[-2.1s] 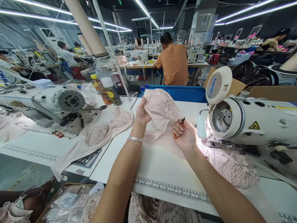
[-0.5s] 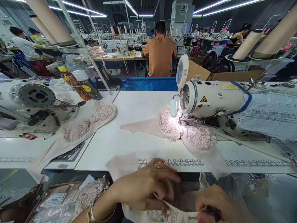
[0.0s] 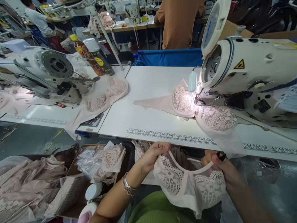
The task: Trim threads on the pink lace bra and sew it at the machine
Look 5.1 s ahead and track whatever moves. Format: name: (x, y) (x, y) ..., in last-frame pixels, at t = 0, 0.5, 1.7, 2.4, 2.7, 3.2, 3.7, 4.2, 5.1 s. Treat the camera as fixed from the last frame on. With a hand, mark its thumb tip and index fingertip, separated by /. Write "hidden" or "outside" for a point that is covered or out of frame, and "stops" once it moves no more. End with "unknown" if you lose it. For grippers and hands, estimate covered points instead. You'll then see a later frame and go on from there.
pink lace bra: (190, 185) (188, 190) (209, 187) (192, 173) (189, 168) stops
thread snips: (221, 156) (221, 160) hidden (233, 182) (229, 176) (228, 170) (223, 167) (223, 166) (222, 165)
left hand: (172, 145)/(162, 155) (171, 149)/(164, 158) (195, 163)/(194, 159) (179, 160)/(177, 159) (171, 154)/(171, 154) (172, 153)/(171, 154) stops
right hand: (212, 153)/(217, 168) (218, 160)/(216, 172) unknown

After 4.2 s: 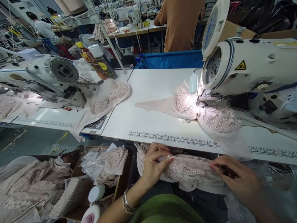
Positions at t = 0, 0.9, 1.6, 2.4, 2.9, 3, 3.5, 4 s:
pink lace bra: (190, 172) (191, 170) (190, 170) (195, 180) (200, 180) (199, 179) (204, 179) (204, 177)
thread snips: (227, 171) (226, 169) (224, 167) (245, 185) (223, 178) (223, 177) (236, 175) (235, 171)
left hand: (173, 156)/(173, 156) (172, 156)/(172, 155) (171, 156)/(172, 155) (185, 174)/(184, 164) (200, 169)/(193, 177) (200, 168)/(193, 176) (198, 170)/(194, 179) (197, 166)/(190, 175)
right hand: (211, 165)/(211, 167) (211, 163)/(212, 168) (210, 161)/(211, 162) (220, 180)/(226, 189) (206, 174)/(213, 172) (206, 174)/(209, 170) (217, 165)/(219, 175) (216, 161)/(223, 168)

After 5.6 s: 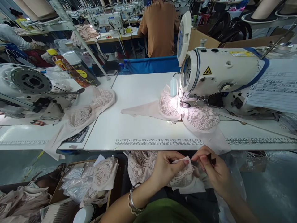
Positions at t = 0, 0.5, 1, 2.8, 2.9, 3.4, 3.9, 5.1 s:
pink lace bra: (185, 175) (184, 174) (186, 176) (170, 171) (170, 168) (157, 146) stops
thread snips: (211, 160) (206, 160) (202, 162) (197, 167) (196, 169) (197, 109) (195, 115) (191, 117)
left hand: (192, 160)/(188, 165) (192, 158)/(188, 164) (191, 160)/(189, 165) (157, 163)/(160, 164) (165, 164)/(166, 166) (178, 116)/(176, 119) (174, 113)/(179, 112) (170, 107)/(175, 111)
right hand: (200, 153)/(195, 162) (195, 154)/(193, 160) (190, 157)/(193, 165) (197, 163)/(196, 169) (201, 161)/(195, 167) (192, 108)/(194, 107) (195, 113)/(186, 111) (197, 114)/(183, 111)

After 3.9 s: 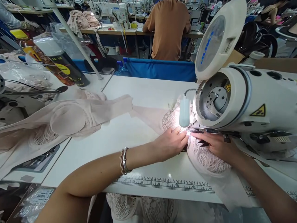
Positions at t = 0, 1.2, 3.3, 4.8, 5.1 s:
pink lace bra: (191, 144) (188, 142) (181, 152) (174, 131) (173, 129)
thread snips: (203, 143) (199, 145) (196, 145) (204, 153) (203, 151)
left hand: (178, 140)/(184, 138) (174, 130)/(179, 134) unknown
right hand: (205, 140)/(192, 134) (206, 143)/(189, 134) (202, 140)/(188, 135) (203, 142)/(188, 140) (206, 141)/(188, 136)

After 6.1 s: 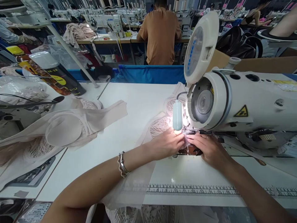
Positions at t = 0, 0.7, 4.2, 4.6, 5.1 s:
pink lace bra: (148, 215) (148, 215) (162, 189) (165, 206) (163, 176)
pink lace bra: (166, 125) (165, 121) (166, 105) stops
thread snips: (200, 152) (203, 150) (186, 177) (189, 182) (175, 186)
left hand: (181, 144)/(180, 143) (175, 136)/(184, 137) (174, 190)/(172, 197) (160, 177)/(169, 183) (153, 148)/(154, 146)
right hand: (202, 143)/(184, 139) (205, 145)/(186, 137) (172, 175)/(175, 178) (171, 179)/(177, 190) (173, 186)/(171, 191)

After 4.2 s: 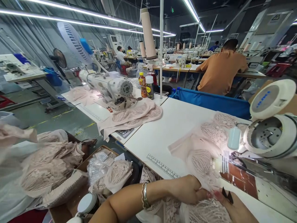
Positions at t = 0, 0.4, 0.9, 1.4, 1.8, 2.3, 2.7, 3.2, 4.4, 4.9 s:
pink lace bra: (204, 186) (207, 194) (203, 178) (219, 196) (235, 205) (234, 209) (231, 207) (230, 208) (232, 209) (230, 199)
thread snips: (227, 196) (232, 199) (211, 200) (244, 218) (248, 177) (240, 178) (235, 176) (232, 177) (242, 177) (235, 174)
left hand: (214, 195)/(209, 202) (209, 171)/(209, 188) (205, 151)/(201, 153) unknown
right hand: (213, 184)/(212, 193) (213, 185)/(216, 200) (209, 199)/(205, 201) (241, 214)/outside (252, 181)/(245, 179) (238, 174)/(240, 179) (243, 175)/(232, 169) (242, 180)/(229, 165) (241, 177)/(236, 172) (246, 177)/(231, 166)

